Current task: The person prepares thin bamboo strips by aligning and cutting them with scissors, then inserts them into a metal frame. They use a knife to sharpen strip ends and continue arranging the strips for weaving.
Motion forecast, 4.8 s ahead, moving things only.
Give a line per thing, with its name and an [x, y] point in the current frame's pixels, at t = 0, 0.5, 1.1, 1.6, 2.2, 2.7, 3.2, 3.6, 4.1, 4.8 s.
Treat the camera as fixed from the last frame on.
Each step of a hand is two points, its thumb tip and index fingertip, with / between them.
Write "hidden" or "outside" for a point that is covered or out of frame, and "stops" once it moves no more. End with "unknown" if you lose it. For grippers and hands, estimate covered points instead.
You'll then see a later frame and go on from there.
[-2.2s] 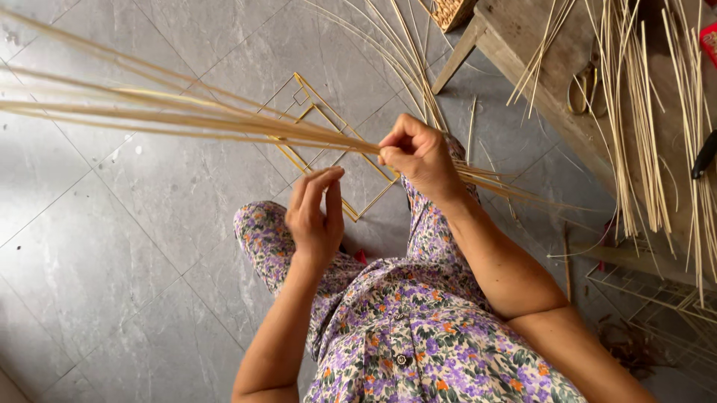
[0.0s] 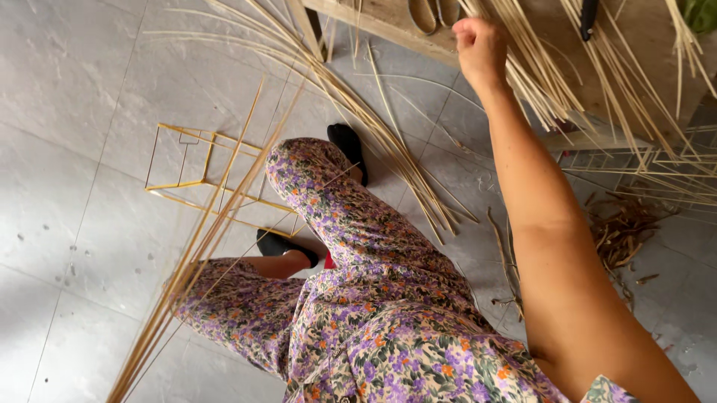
thick bundle of long bamboo strips: hidden hidden [43, 325] [135, 322] [165, 260] [162, 264] [143, 290] [128, 299] [146, 254] [179, 236]
metal scissors with brass handles: [432, 11] [432, 11] [438, 3] [462, 49] [321, 210] [208, 266] [164, 298] [139, 299] [142, 248] [172, 229]

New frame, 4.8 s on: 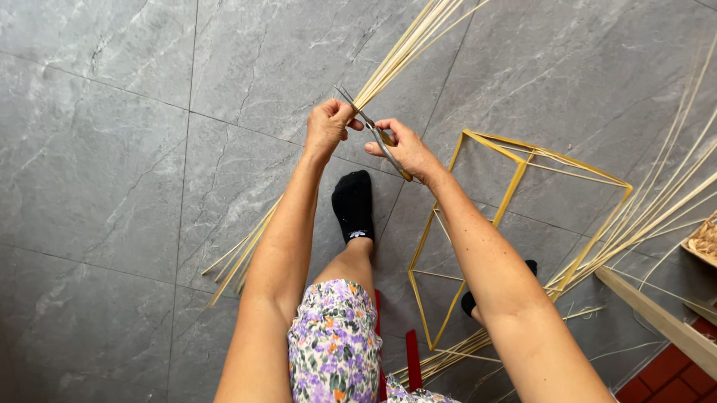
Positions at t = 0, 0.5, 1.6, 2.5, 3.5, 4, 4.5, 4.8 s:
thick bundle of long bamboo strips: [352, 110] [348, 109] [335, 131] [264, 239] [425, 150] [593, 175] [652, 182] outside
metal scissors with brass handles: [374, 131] [367, 128] [365, 139] [366, 148] [380, 185] stops
thin bunch of cut bamboo strips: hidden hidden hidden [425, 68] [425, 68] [425, 68] [465, 39] [494, 30]
left hand: [353, 103]/[355, 113] [346, 103]/[345, 113] [345, 114]/[343, 120] [353, 134]/[353, 141] unknown
right hand: [363, 147]/[373, 126] [352, 143]/[363, 133] [352, 153]/[364, 147] [351, 159]/[364, 156] [369, 200]/[366, 228] [450, 197]/[434, 225] [471, 213]/[448, 241] [516, 257]/[484, 280]

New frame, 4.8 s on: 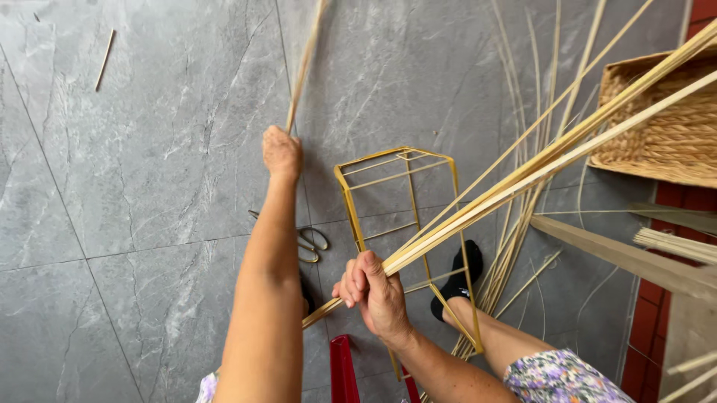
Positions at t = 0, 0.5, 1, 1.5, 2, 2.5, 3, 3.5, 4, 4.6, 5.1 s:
thick bundle of long bamboo strips: [527, 174] outside outside outside outside outside outside outside outside outside outside
thin bunch of cut bamboo strips: [305, 67] [304, 54] outside outside outside [563, 394] [546, 401] outside outside outside outside
left hand: [289, 127]/[279, 127] [318, 72]/[339, 72] outside outside outside outside outside outside outside outside outside
right hand: [374, 253]/[363, 285] [589, 326]/[551, 350] outside outside outside outside outside outside outside outside outside

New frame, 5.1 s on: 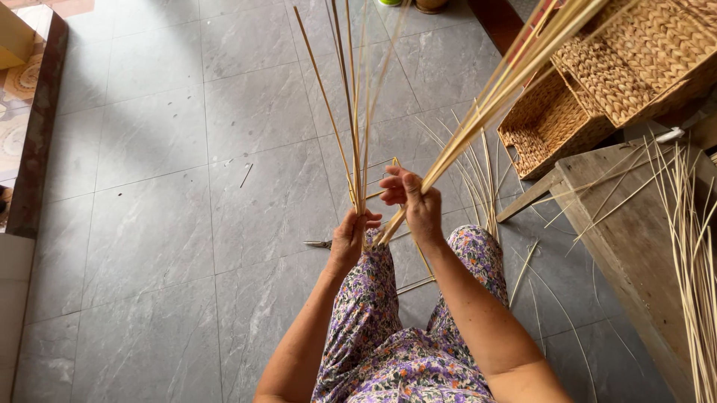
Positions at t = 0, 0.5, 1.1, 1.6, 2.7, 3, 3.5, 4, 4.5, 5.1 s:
thick bundle of long bamboo strips: [482, 114] [582, 154] [645, 211] [572, 185] [646, 189] [669, 191] [540, 118] [515, 114] [530, 135] [513, 137]
thin bunch of cut bamboo strips: [356, 118] [385, 134] [414, 204] [428, 229] [345, 210] [337, 197] [346, 198] [380, 199] [367, 203] [367, 162]
left hand: [364, 216]/[371, 213] [357, 240]/[365, 243] [349, 295]/[360, 304] [353, 311]/[364, 321] [302, 308]/[315, 314] [302, 304]/[315, 307] [314, 303]/[328, 306] [332, 300]/[346, 307] [327, 308]/[341, 312] [355, 261]/[369, 261]
right hand: [410, 176]/[389, 171] [508, 196]/[478, 197] [584, 221]/[554, 217] [539, 184]/[519, 170] unknown

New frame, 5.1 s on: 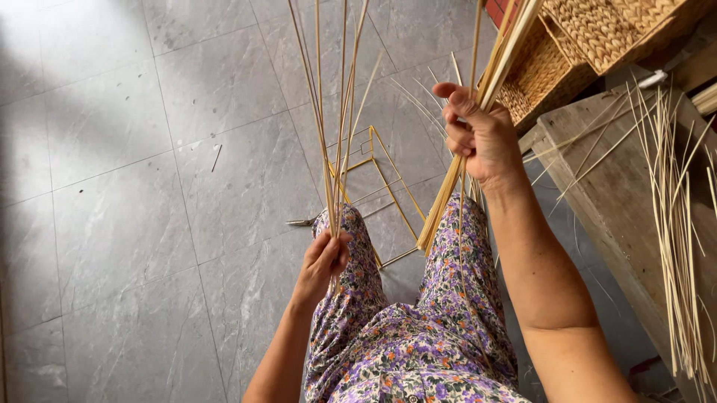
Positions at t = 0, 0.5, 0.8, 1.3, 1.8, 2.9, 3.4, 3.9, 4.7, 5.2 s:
thick bundle of long bamboo strips: [487, 95] [379, 129] [354, 117] [358, 108] [350, 112] [355, 107] [357, 114] [357, 120] [357, 148] [350, 143]
thin bunch of cut bamboo strips: [336, 134] [365, 126] [387, 92] [406, 88] [402, 83] [398, 88] [401, 90] [397, 99] [341, 123] [333, 129]
left hand: [334, 240]/[349, 238] [355, 213]/[370, 209] [353, 222]/[364, 215] [88, 251]/[43, 236] outside unknown
right hand: [457, 94]/[442, 94] [371, 173]/[351, 166] [353, 189]/[346, 190] [360, 193]/[357, 195] [354, 196]/[349, 196] [362, 190]/[357, 192] [361, 193]/[358, 196] [360, 195]/[355, 198] [344, 191]/[334, 186] [338, 183]/[331, 184]

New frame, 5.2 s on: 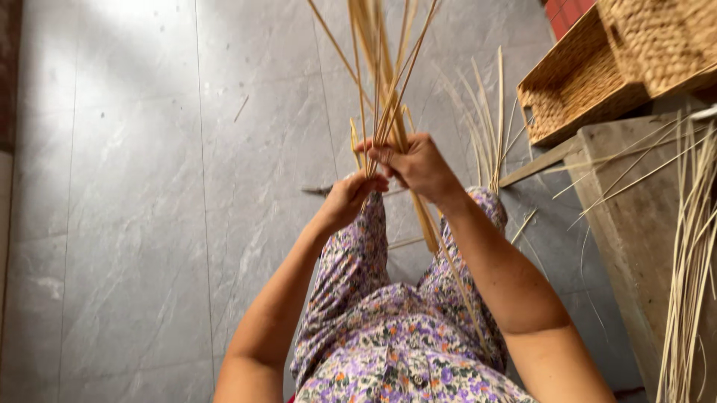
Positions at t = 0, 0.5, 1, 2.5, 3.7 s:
thick bundle of long bamboo strips: [392, 112] [421, 76] [609, 74] [587, 34] hidden
thin bunch of cut bamboo strips: [375, 95] [387, 52] [414, 56] [406, 43] [363, 53]
left hand: [374, 181]/[380, 181] [376, 162]/[387, 164] [384, 170]/[393, 173] [376, 168]/[386, 171] [328, 154]/[336, 155]
right hand: [372, 150]/[363, 150] [399, 128]/[387, 120] [560, 79]/[533, 76] [531, 37]/[505, 29] unknown

